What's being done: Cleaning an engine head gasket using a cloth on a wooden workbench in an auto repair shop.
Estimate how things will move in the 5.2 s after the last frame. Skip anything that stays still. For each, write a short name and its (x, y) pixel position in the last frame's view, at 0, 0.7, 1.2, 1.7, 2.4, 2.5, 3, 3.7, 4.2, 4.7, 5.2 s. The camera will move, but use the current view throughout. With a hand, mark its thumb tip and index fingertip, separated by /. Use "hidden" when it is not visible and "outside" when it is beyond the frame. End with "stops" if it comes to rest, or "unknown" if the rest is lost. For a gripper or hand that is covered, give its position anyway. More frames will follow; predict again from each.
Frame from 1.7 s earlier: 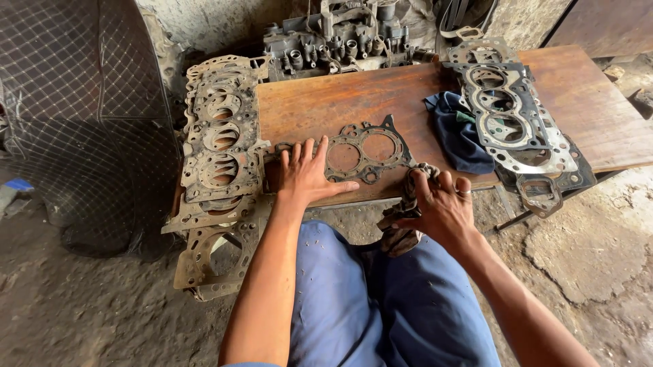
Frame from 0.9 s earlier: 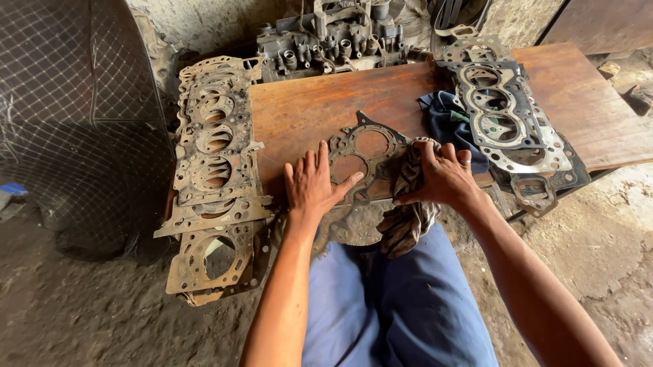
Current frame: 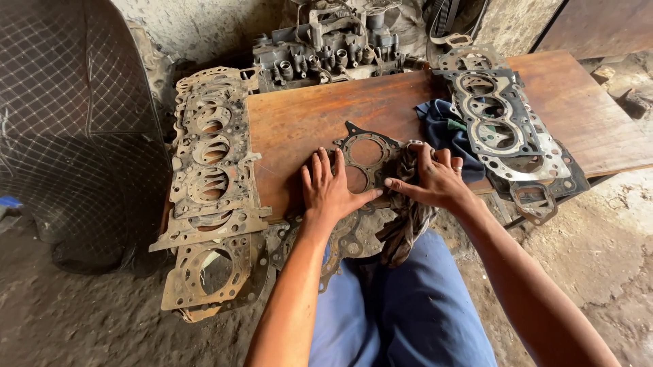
dark four-bore head gasket: (341, 199) (342, 194) (349, 204) (356, 212) (368, 216) stops
dirty grey-brown rag: (410, 203) (408, 189) (409, 186) (407, 186) (414, 182) (414, 182) (412, 187) (420, 177) (401, 183) (399, 178) (398, 176)
left hand: (381, 194)/(338, 152) (381, 183)/(330, 148) (385, 187)/(329, 163) (362, 168)/(335, 164) (375, 183)/(338, 143) (377, 180)/(338, 142) (379, 178)/(338, 143) (378, 178)/(339, 142) (376, 180)/(339, 143) stops
right hand: (386, 183)/(412, 154) (398, 163)/(402, 142) (401, 167)/(399, 145) (398, 166)/(397, 143) (398, 167)/(401, 150) (398, 168)/(400, 151) (401, 176)/(398, 159) (416, 159)/(425, 147) (387, 182)/(391, 167) (379, 170)/(390, 158) (373, 168)/(381, 155)

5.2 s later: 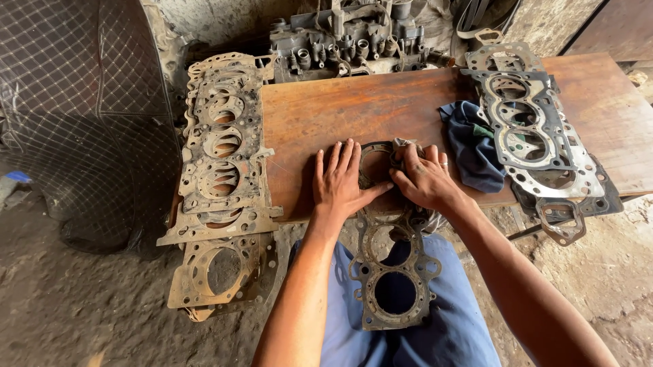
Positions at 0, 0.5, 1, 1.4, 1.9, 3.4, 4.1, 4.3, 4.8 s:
dirty grey-brown rag: (417, 185) (416, 191) (416, 196) (418, 190) (421, 188) (434, 190) (427, 191) (429, 194) (429, 186)
right hand: (392, 174)/(401, 161) (397, 189)/(407, 177) (403, 198)/(411, 187) (398, 192)/(411, 179) (387, 179)/(405, 166) (427, 171)/(422, 156) (412, 157)/(419, 152) (408, 162)/(413, 157) (432, 133)/(430, 147)

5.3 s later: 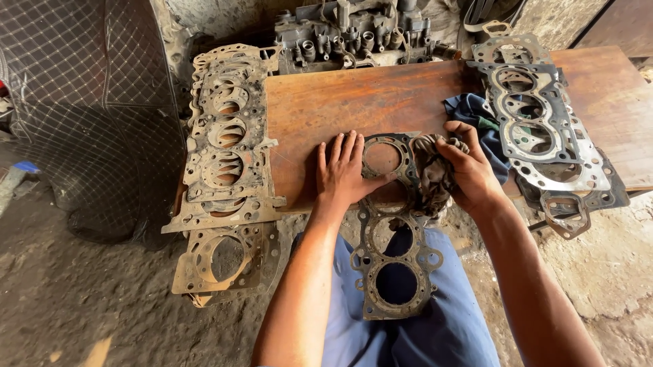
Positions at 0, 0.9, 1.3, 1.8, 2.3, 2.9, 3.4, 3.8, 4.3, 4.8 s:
dirty grey-brown rag: (434, 174) (426, 185) (418, 180) (418, 179) (418, 179) (417, 179) (414, 176) (418, 184) (416, 176) (416, 172)
right hand: (434, 140)/(445, 124) (429, 202)/(427, 149) (411, 191)/(417, 166) (403, 182)/(412, 157) (393, 168)/(400, 144) (388, 166)/(399, 146) (397, 183)/(409, 163) (402, 199)/(413, 178) (397, 183)/(415, 167) (388, 165)/(407, 152)

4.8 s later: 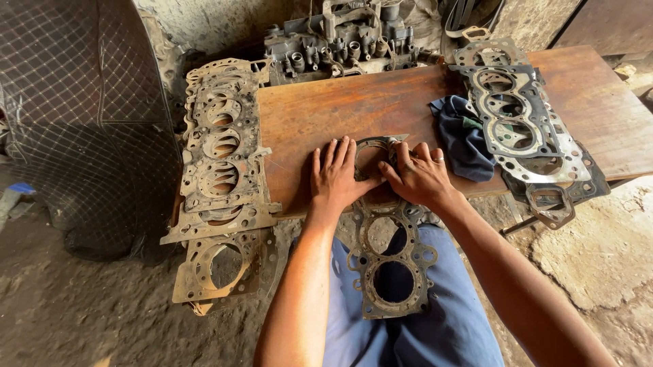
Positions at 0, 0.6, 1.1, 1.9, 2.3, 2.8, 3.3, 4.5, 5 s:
dirty grey-brown rag: (406, 170) (411, 164) (416, 164) (408, 165) (412, 172) (412, 179) (411, 187) (400, 169) (403, 185)
right hand: (378, 165)/(396, 152) (377, 157)/(401, 143) (376, 151)/(404, 139) (375, 153)/(398, 150) (391, 161)/(405, 153) (401, 180)/(411, 172) (405, 202)/(413, 189) (381, 173)/(395, 160) (390, 201)/(400, 182)

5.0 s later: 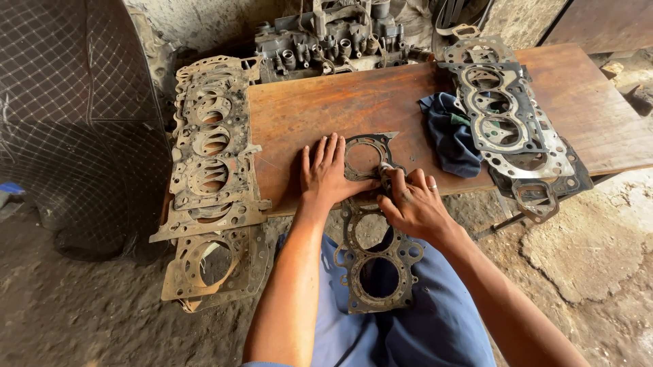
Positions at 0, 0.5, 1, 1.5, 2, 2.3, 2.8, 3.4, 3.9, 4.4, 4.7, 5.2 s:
dark four-bore head gasket: (370, 211) (368, 203) (366, 201) stops
dirty grey-brown rag: (390, 181) (392, 183) (386, 173) (386, 171) (386, 170) (387, 171) (394, 187) (382, 173) (376, 168) (388, 179) (389, 180) (390, 168)
left hand: (378, 182)/(341, 138) (375, 172)/(340, 134) (373, 174)/(350, 151) (391, 210)/(367, 171) (372, 209)/(367, 176) (371, 206)/(364, 171) (371, 207)/(359, 168) (381, 205)/(358, 164) stops
right hand: (377, 197)/(387, 179) (381, 197)/(389, 181) (376, 185)/(384, 169) (377, 182)/(384, 170) (380, 180)/(386, 169) (380, 182)/(387, 168) (392, 202)/(396, 190) (378, 186)/(383, 171) (371, 181)/(380, 170) (383, 192)/(388, 176) (383, 192)/(390, 174) (379, 178)/(391, 164)

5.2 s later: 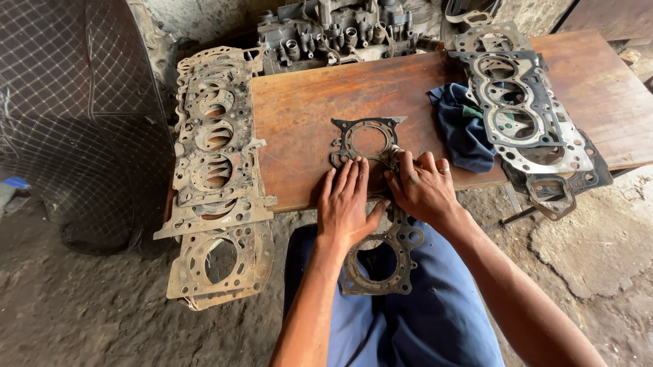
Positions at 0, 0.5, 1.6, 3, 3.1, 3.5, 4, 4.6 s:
dark four-bore head gasket: (372, 194) (372, 194) (373, 194) (374, 194) (375, 194) (373, 193) (372, 190) (370, 181)
dirty grey-brown rag: (399, 163) (407, 161) (398, 170) (412, 168) (413, 169) (412, 175) (421, 182) (405, 180)
left hand: (388, 204)/(365, 160) (388, 205)/(364, 161) (388, 205)/(364, 160) (387, 201)/(361, 159) (387, 202)/(361, 159) (389, 202)/(362, 158) (387, 196)/(361, 155) (390, 188)/(362, 147)
right hand: (388, 174)/(400, 159) (388, 170)/(408, 158) (378, 181)/(396, 168) (397, 183)/(417, 171) (402, 180)/(418, 172) (405, 193)/(414, 175) (422, 189)/(413, 164) (402, 193)/(397, 171)

